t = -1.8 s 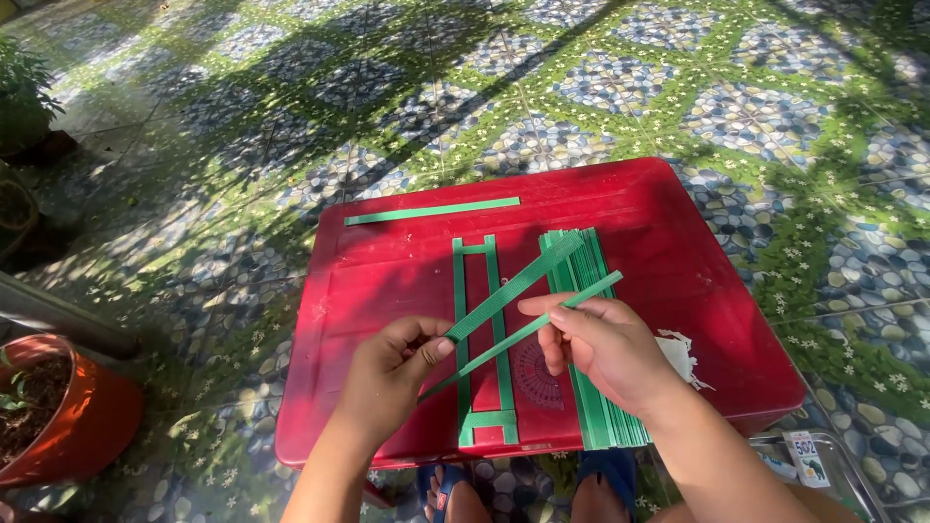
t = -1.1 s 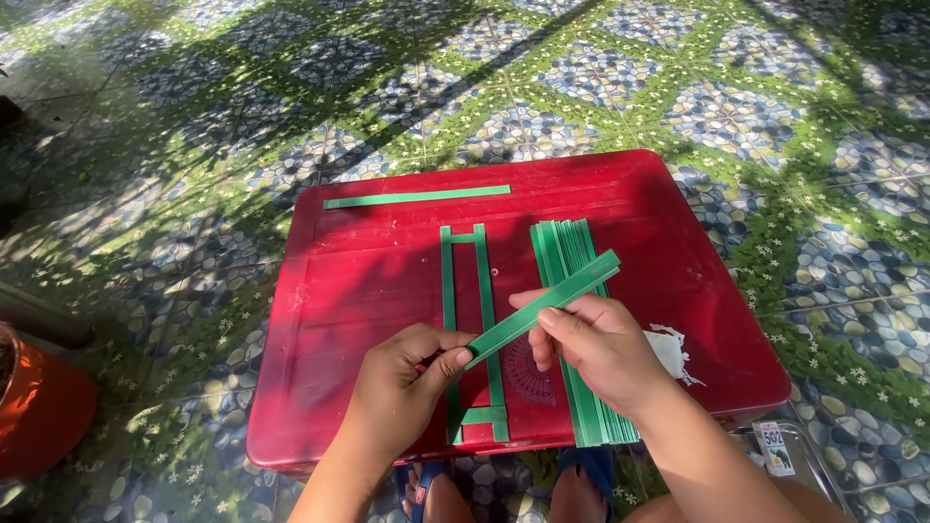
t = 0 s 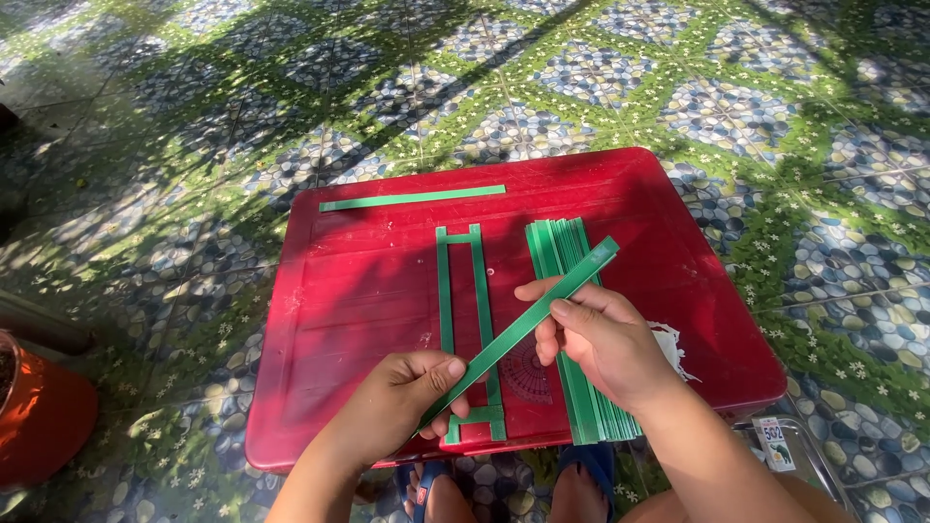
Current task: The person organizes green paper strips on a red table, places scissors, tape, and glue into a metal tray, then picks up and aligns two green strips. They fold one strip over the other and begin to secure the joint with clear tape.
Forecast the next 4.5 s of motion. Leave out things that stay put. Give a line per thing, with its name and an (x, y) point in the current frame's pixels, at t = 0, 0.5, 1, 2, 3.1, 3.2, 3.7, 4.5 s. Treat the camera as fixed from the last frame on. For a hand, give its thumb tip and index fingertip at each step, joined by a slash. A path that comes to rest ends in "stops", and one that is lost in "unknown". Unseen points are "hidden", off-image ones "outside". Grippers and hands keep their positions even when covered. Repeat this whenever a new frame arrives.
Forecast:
small bundle of green paper strips: (519, 331) (523, 320) (524, 322) (560, 297) (556, 297) stops
left hand: (462, 362)/(464, 401) (469, 367)/(461, 410) (473, 381)/(497, 348) (409, 339)/(451, 342) (402, 342)/(444, 329) stops
right hand: (558, 303)/(521, 296) (560, 301)/(523, 292) (563, 299)/(526, 296) (636, 253)/(609, 264) (633, 259)/(609, 261) stops

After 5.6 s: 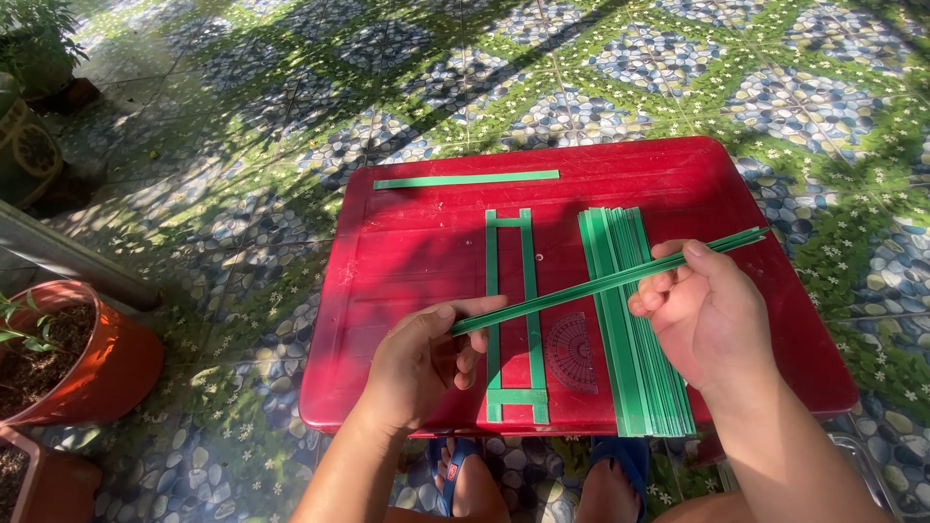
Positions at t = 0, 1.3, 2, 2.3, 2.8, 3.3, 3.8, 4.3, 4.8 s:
small bundle of green paper strips: (609, 282) (616, 268) (607, 269) (590, 268) (588, 266) stops
left hand: (449, 307)/(500, 302) (441, 291)/(474, 280) (447, 292)/(466, 280) (442, 291)/(461, 280) (443, 294)/(458, 280) (436, 291)/(453, 279) (450, 297)/(461, 283) (448, 295)/(461, 297) (449, 293)/(460, 308)
right hand: (691, 246)/(663, 254) (693, 248)/(663, 246) (685, 244)/(654, 247) (684, 246)/(650, 245) (681, 243)/(648, 240) (681, 244)/(660, 252) (686, 241)/(669, 254) stops

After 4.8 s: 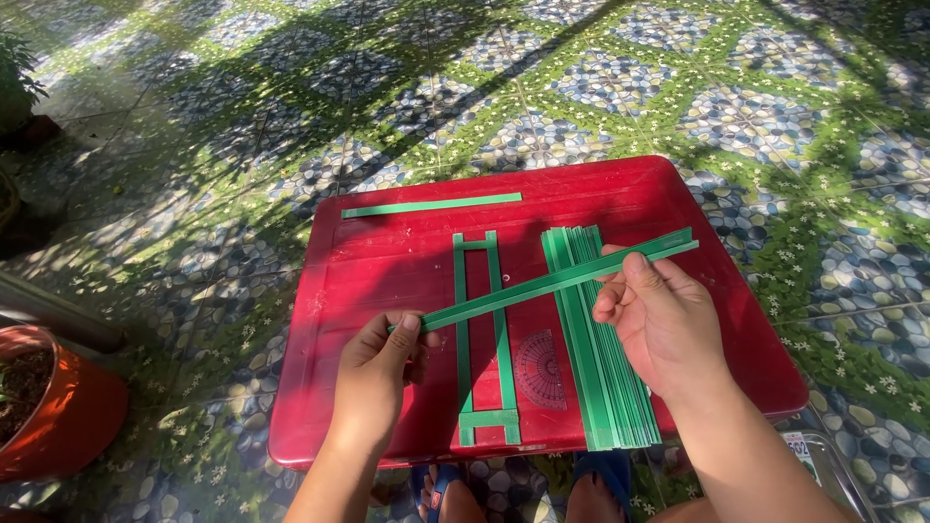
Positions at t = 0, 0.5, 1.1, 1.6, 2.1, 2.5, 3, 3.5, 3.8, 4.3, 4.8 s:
small bundle of green paper strips: (542, 285) (544, 285) (544, 290) (548, 319) (521, 388) (524, 392) (514, 384) (516, 386) stops
left hand: (413, 321)/(425, 336) (412, 322)/(423, 339) (421, 325)/(427, 336) (457, 354)/(469, 364) (509, 373)/(553, 381) (518, 375)/(546, 398) (514, 370)/(533, 399) (512, 369)/(531, 402) (510, 368)/(530, 405) (523, 373)/(538, 402) (519, 372)/(524, 419)
right hand: (629, 262)/(619, 274) (632, 265)/(627, 274) (637, 261)/(631, 269) (616, 273)/(612, 282) (561, 315)/(573, 334) (555, 319)/(539, 320) (531, 338)/(519, 342) (531, 339)/(514, 318) stops

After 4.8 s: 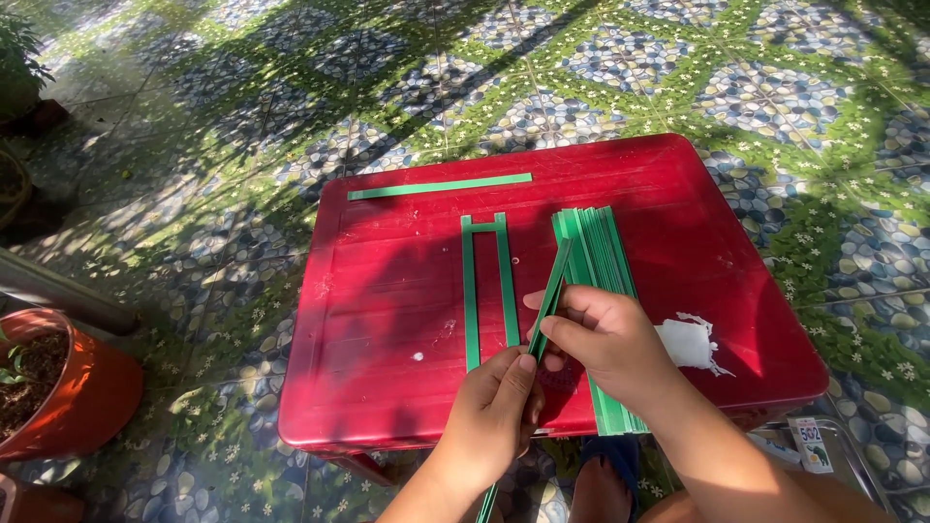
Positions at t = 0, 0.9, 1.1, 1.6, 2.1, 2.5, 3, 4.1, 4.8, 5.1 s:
small bundle of green paper strips: (529, 370) (530, 370) (529, 370) (529, 371) (528, 373) (529, 372) (530, 373) (536, 377) (502, 367) (458, 348)
left hand: (529, 353)/(534, 400) (528, 353)/(548, 381) (529, 353)/(546, 382) (528, 352)/(557, 373) (528, 355)/(549, 383) (525, 355)/(559, 372) (524, 353)/(562, 368) (531, 373)/(551, 397) (488, 334)/(519, 343) (437, 316)/(467, 316)
right hand: (546, 321)/(525, 302) (545, 319)/(522, 306) (544, 319)/(522, 306) (545, 320)/(523, 300) (545, 320)/(525, 306) (543, 321)/(526, 308) (540, 321)/(531, 321) (564, 340)/(535, 333) (561, 305)/(531, 288) (560, 306)/(528, 295)

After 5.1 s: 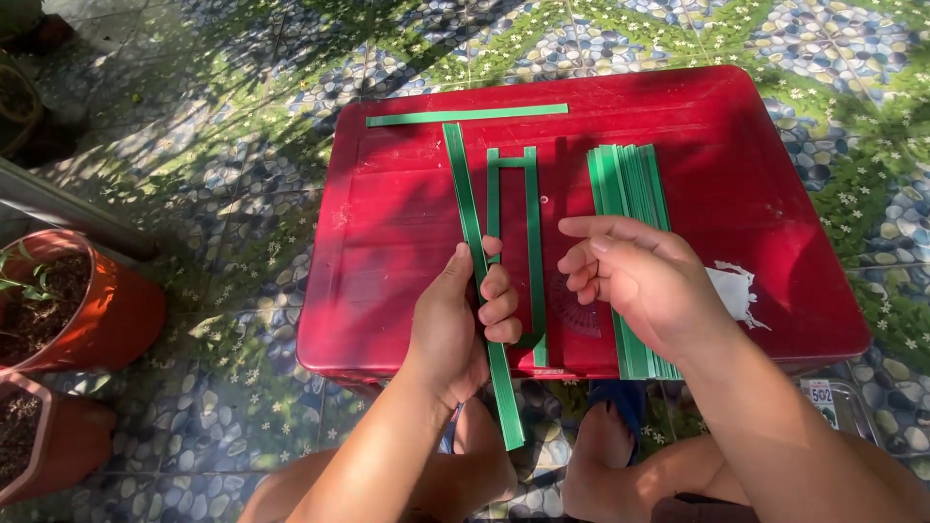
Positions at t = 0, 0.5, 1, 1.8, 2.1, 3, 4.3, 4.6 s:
small bundle of green paper strips: (484, 283) (490, 288) (541, 305) (563, 307) stops
left hand: (463, 248)/(495, 250) (468, 248)/(501, 257) (538, 278)/(569, 301) (562, 298)/(579, 323) stops
right hand: (597, 244)/(562, 231) (597, 245)/(563, 230) (598, 247)/(567, 236) (581, 248)/(560, 250) (583, 249)/(560, 256) (611, 233)/(577, 218) stops

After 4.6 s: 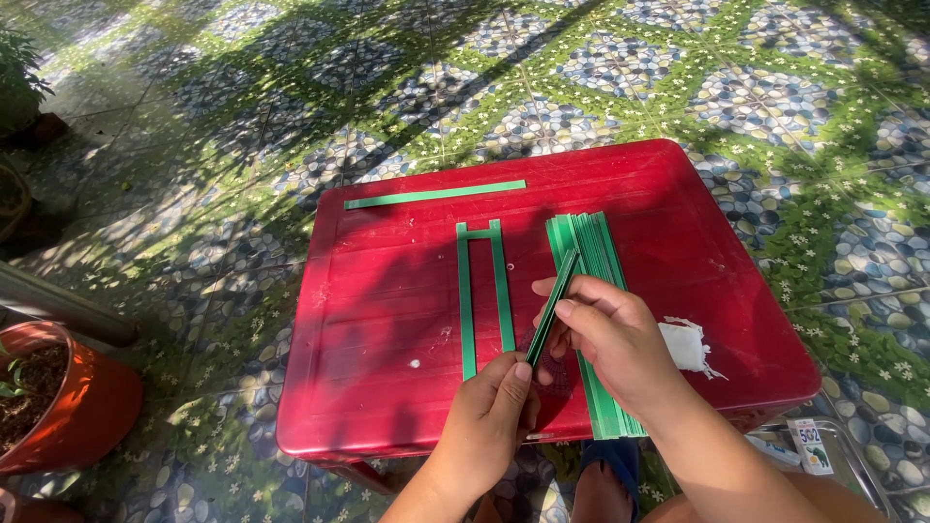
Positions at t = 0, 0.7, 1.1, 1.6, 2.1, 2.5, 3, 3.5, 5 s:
right hand: (562, 304)/(533, 290) (567, 295)/(548, 298) (566, 291)/(546, 290) (564, 293)/(558, 294) (565, 294)/(558, 298) (564, 292)/(554, 299) (568, 292)/(545, 291) (560, 298)/(541, 292) (735, 448)/(738, 445)

